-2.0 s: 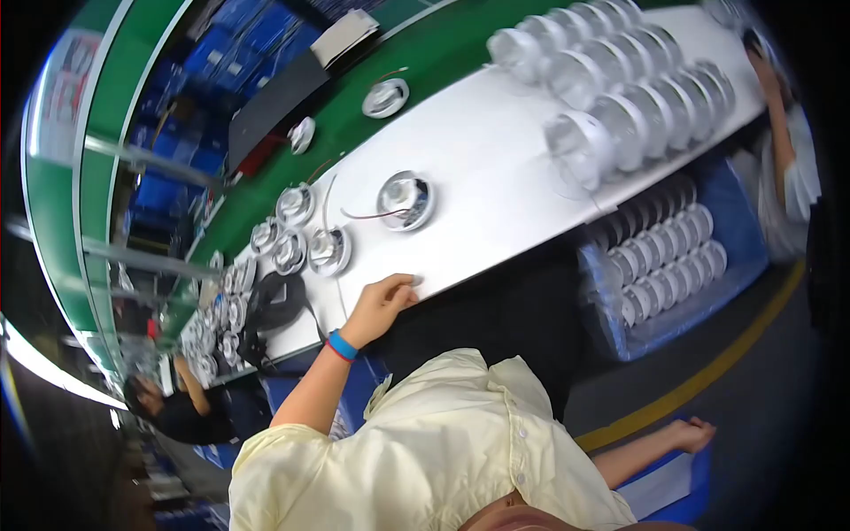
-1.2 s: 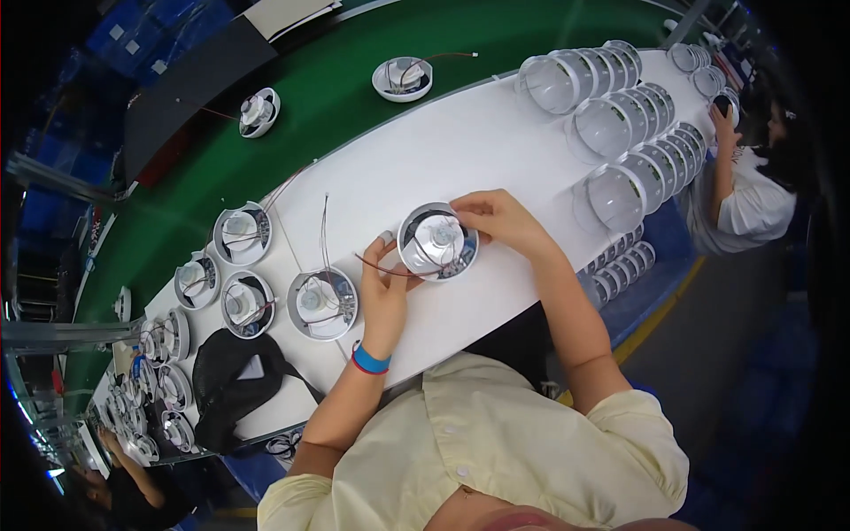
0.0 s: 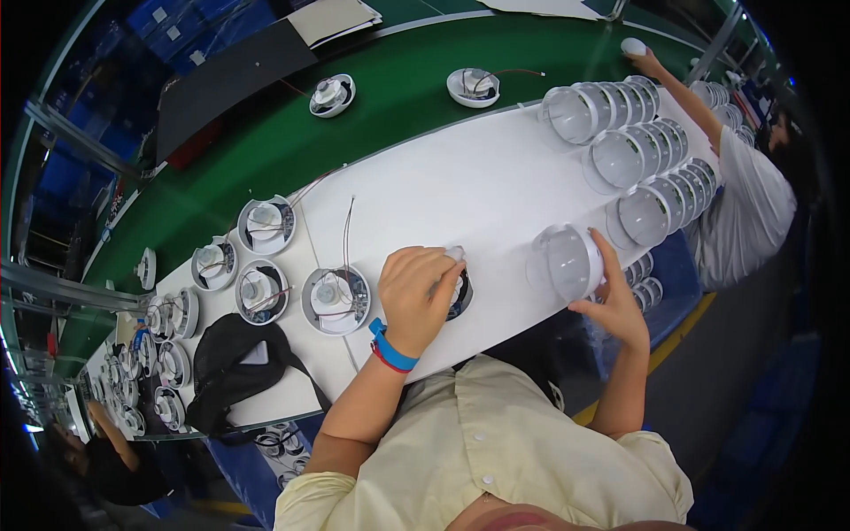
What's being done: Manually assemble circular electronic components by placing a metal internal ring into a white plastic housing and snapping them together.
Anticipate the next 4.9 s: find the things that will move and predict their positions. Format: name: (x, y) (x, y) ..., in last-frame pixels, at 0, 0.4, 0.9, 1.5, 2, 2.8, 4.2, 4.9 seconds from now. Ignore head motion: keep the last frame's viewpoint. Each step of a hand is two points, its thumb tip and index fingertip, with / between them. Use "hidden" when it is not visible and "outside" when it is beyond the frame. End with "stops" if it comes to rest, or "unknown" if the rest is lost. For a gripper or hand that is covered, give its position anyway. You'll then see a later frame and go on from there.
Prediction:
round white housing with circuit board and wires: (449, 288) (449, 288) (449, 288) (449, 288) (449, 288) (452, 284) (454, 266) (455, 216)
white plastic dome cover: (567, 264) (537, 242) (507, 307) (510, 312) (537, 290) (526, 300) (482, 266) (463, 201)
left hand: (454, 262)/(452, 255) (447, 266)/(441, 265) (470, 282)/(468, 277) (478, 285)/(478, 286) (397, 296)/(379, 283) (438, 314)/(433, 274) (467, 304)/(447, 246) (403, 251)/(448, 245)
right hand: (573, 302)/(594, 231) (581, 233)/(529, 217) (530, 320)/(495, 255) (532, 326)/(501, 258) (535, 317)/(534, 246) (496, 349)/(550, 265) (466, 301)/(513, 230) (462, 188)/(463, 159)

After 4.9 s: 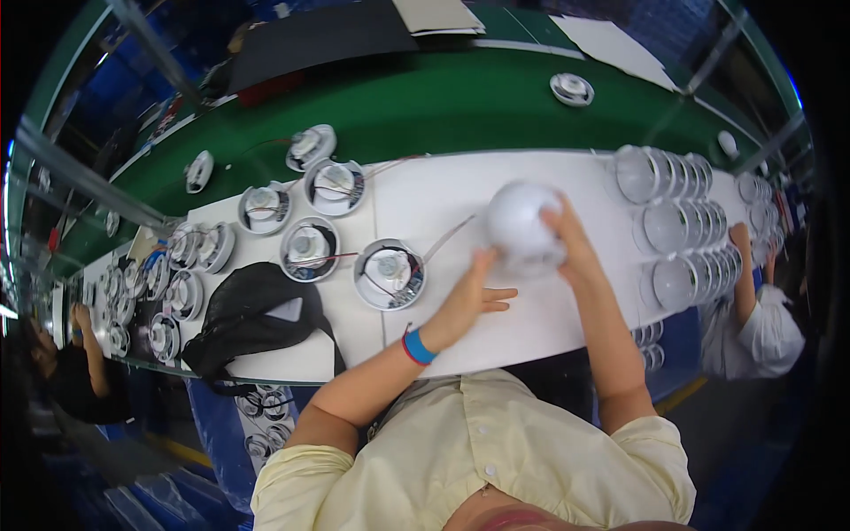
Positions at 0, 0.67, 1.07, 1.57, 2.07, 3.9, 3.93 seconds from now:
round white housing with circuit board and wires: (515, 232) (642, 120) stops
white plastic dome cover: (523, 222) (643, 116) stops
round white housing with circuit board and wires: (389, 275) (402, 272) (450, 257) (450, 268) stops
white plastic dome cover: (672, 283) (672, 283) (672, 283) (661, 287) (577, 290) (528, 327) (528, 327)
left hand: (470, 249)/(506, 257) (373, 283)/(368, 264) (495, 276)/(493, 244) (531, 324)/(552, 305) (530, 318)/(544, 313) (514, 291)/(515, 289) (515, 293)/(514, 290)
right hand: (537, 209)/(538, 183) (441, 228)/(431, 217) (480, 268)/(469, 251) (674, 274)/(680, 257) (580, 335)/(609, 263) (549, 338)/(532, 269) (552, 337)/(532, 268)

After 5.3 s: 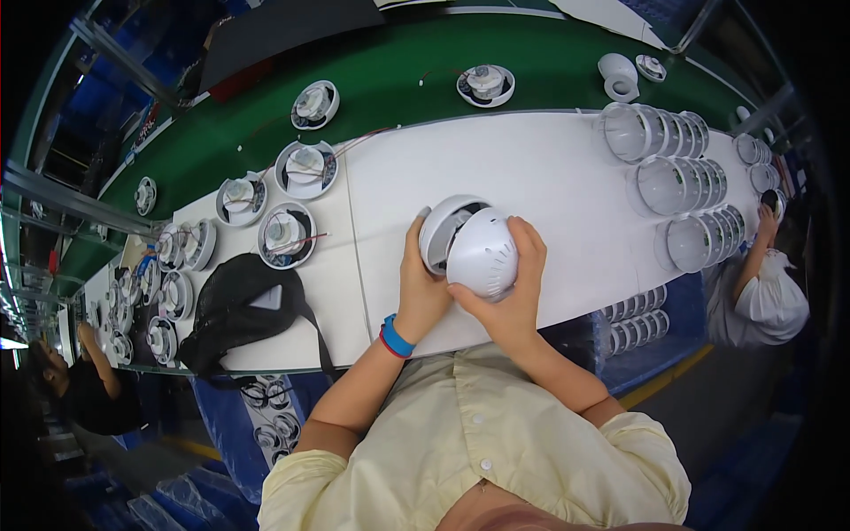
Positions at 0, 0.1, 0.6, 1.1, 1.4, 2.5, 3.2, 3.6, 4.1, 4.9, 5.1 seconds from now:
round white housing with circuit board and wires: (453, 232) (454, 237) (437, 249) (419, 89) (587, 55) stops
white plastic dome cover: (483, 255) (477, 251) (445, 247) (420, 79) (585, 49) stops
round white housing with circuit board and wires: (315, 105) (315, 105) (315, 105) (315, 105) (315, 105) (315, 105) (315, 105) (315, 105) (315, 105) (315, 105) (444, 233)
white plastic dome cover: (624, 131) (624, 131) (624, 131) (624, 131) (624, 131) (625, 131) (562, 183) (520, 251) (510, 267) (534, 241) (530, 244)
left hand: (465, 261)/(429, 212) (466, 270)/(434, 217) (404, 216)/(447, 195) (411, 195)/(431, 194) (448, 218)/(450, 208) (509, 293)/(545, 281) (488, 237)/(481, 239) (487, 229)/(480, 227) (489, 237)/(485, 231) (421, 241)/(405, 210) (432, 248)/(427, 213)
right hand: (458, 289)/(516, 221) (455, 284)/(514, 216) (456, 273)/(490, 209) (426, 71)/(455, 65) (426, 53)/(461, 44) (596, 148)/(609, 115) (574, 204)/(573, 145) (563, 249)/(515, 202) (541, 278)/(508, 213) (526, 273)/(543, 203) (523, 274)/(544, 204)

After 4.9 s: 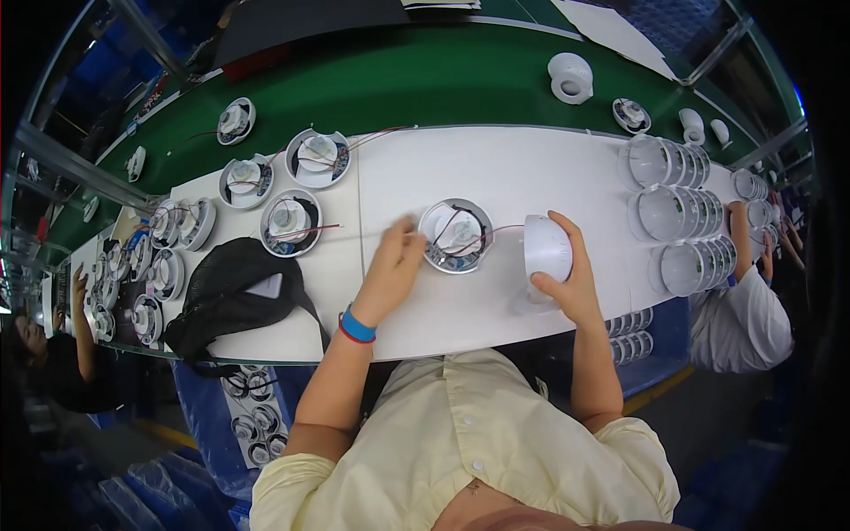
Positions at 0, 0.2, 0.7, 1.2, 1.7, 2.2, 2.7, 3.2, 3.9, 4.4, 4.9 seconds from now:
round white housing with circuit board and wires: (456, 235) (459, 235) (462, 226) (467, 250) (462, 149) (514, 75) stops
white plastic dome cover: (546, 252) (542, 255) (505, 243) (476, 250) (462, 137) (512, 68) stops
round white housing with circuit board and wires: (235, 121) (235, 121) (235, 121) (235, 121) (235, 121) (235, 121) (381, 96) (439, 239) stops
white plastic dome cover: (660, 214) (660, 214) (660, 214) (660, 214) (660, 214) (660, 214) (660, 214) (660, 214) (596, 212) (573, 192) (519, 260)
left hand: (428, 241)/(414, 209) (437, 250)/(434, 214) (464, 255)/(448, 204) (428, 218)/(460, 201) (423, 186)/(441, 182) (462, 222)/(463, 211) (451, 208)/(451, 194) (525, 298)/(535, 274) (529, 252)/(530, 247) (522, 237)/(520, 235) (489, 223)/(484, 224)
right hand: (532, 283)/(551, 216) (526, 283)/(552, 218) (474, 272)/(536, 219) (460, 277)/(505, 220) (472, 119)/(479, 109) (385, 72)/(410, 44) (436, 112)/(427, 101) (545, 196)/(543, 165) (609, 224)/(618, 182) (603, 192)/(577, 181) (569, 264)/(512, 208)

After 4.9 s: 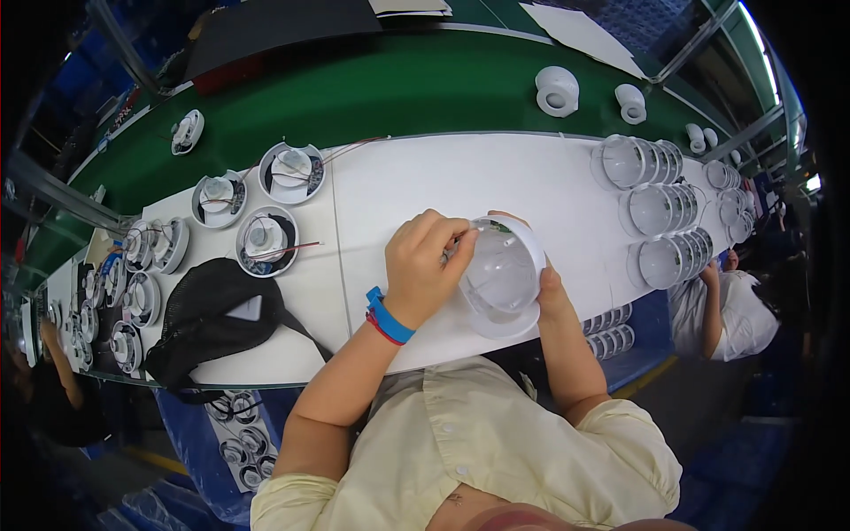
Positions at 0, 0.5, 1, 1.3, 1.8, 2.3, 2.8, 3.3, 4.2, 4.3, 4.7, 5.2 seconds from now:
round white housing with circuit board and wires: (421, 253) (421, 253) (421, 253) (437, 259) (440, 266) (444, 243) (454, 243) (426, 230) (496, 92) stops
white plastic dome cover: (503, 269) (497, 277) (520, 260) (508, 266) (512, 269) (508, 269) (468, 244) (428, 224) (497, 84) stops
round white housing with circuit board and wires: (187, 131) (187, 131) (187, 131) (187, 131) (187, 131) (187, 131) (187, 131) (187, 131) (187, 131) (255, 94) (379, 149) (418, 256)
left hand: (472, 234)/(466, 236) (477, 244)/(477, 240) (405, 234)/(379, 205) (413, 274)/(406, 235) (421, 287)/(426, 237) (440, 272)/(422, 220) (459, 281)/(439, 216) (395, 197)/(434, 196) (444, 220)/(444, 205) (434, 217)/(434, 202) (437, 201)/(422, 175) (529, 247)/(542, 207)
right hand: (555, 271)/(492, 218) (526, 292)/(494, 218) (521, 289)/(517, 213) (496, 295)/(514, 222) (494, 299)/(518, 225) (478, 306)/(528, 237) (454, 273)/(498, 213) (447, 211)/(447, 178) (350, 87)/(378, 61) (333, 98)/(344, 79) (456, 120)/(450, 107) (538, 176)/(546, 148)

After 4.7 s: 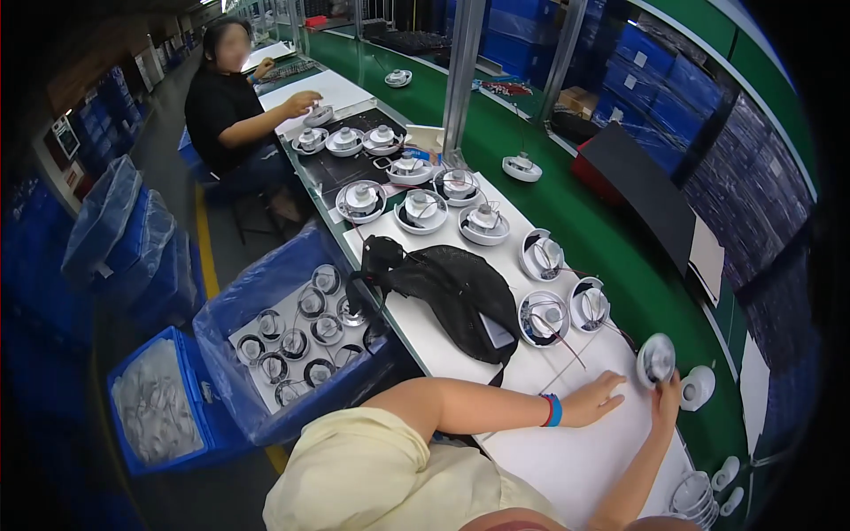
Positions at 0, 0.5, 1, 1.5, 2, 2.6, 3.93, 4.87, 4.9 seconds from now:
round white housing with circuit board and wires: (655, 360) (598, 423) (598, 423) (598, 423) hidden hidden (605, 422) stops
white plastic dome cover: (691, 494) (691, 494) (693, 487) (657, 473) (651, 448) (628, 473) (613, 461) (619, 416) (620, 416)
left hand: (617, 406)/(625, 385) (629, 477)/(660, 462) (635, 455)/(661, 449) (638, 454)/(640, 453) (637, 451)/(637, 446) (632, 442)/(636, 438) (592, 433)/(608, 407) (616, 375)/(625, 399) (618, 376)/(625, 403)
right hand: (660, 373)/(664, 362) (657, 449)/(675, 439) (705, 490)/(716, 480) (655, 489)/(684, 468) (665, 467)/(664, 450) (640, 489)/(640, 444) (591, 467)/(637, 455) (621, 421)/(640, 404) (625, 418)/(637, 401)

